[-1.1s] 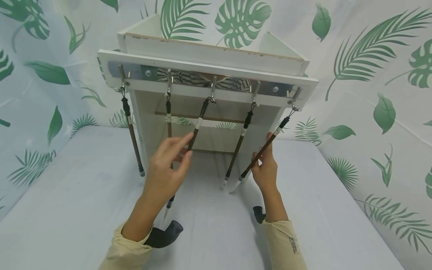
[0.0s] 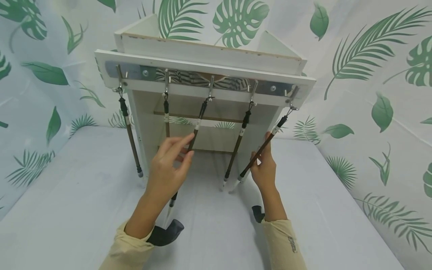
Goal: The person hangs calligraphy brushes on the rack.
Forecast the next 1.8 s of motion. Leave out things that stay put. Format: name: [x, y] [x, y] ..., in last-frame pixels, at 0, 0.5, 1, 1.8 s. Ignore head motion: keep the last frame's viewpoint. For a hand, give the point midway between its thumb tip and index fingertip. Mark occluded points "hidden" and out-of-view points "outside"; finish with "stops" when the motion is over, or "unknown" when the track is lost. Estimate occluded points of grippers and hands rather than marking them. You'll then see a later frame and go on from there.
dark-handled calligraphy brush with white band: [188, 156] [192, 154] [198, 151] [201, 149]
left hand: [201, 145] [204, 147] [208, 146] [210, 147]

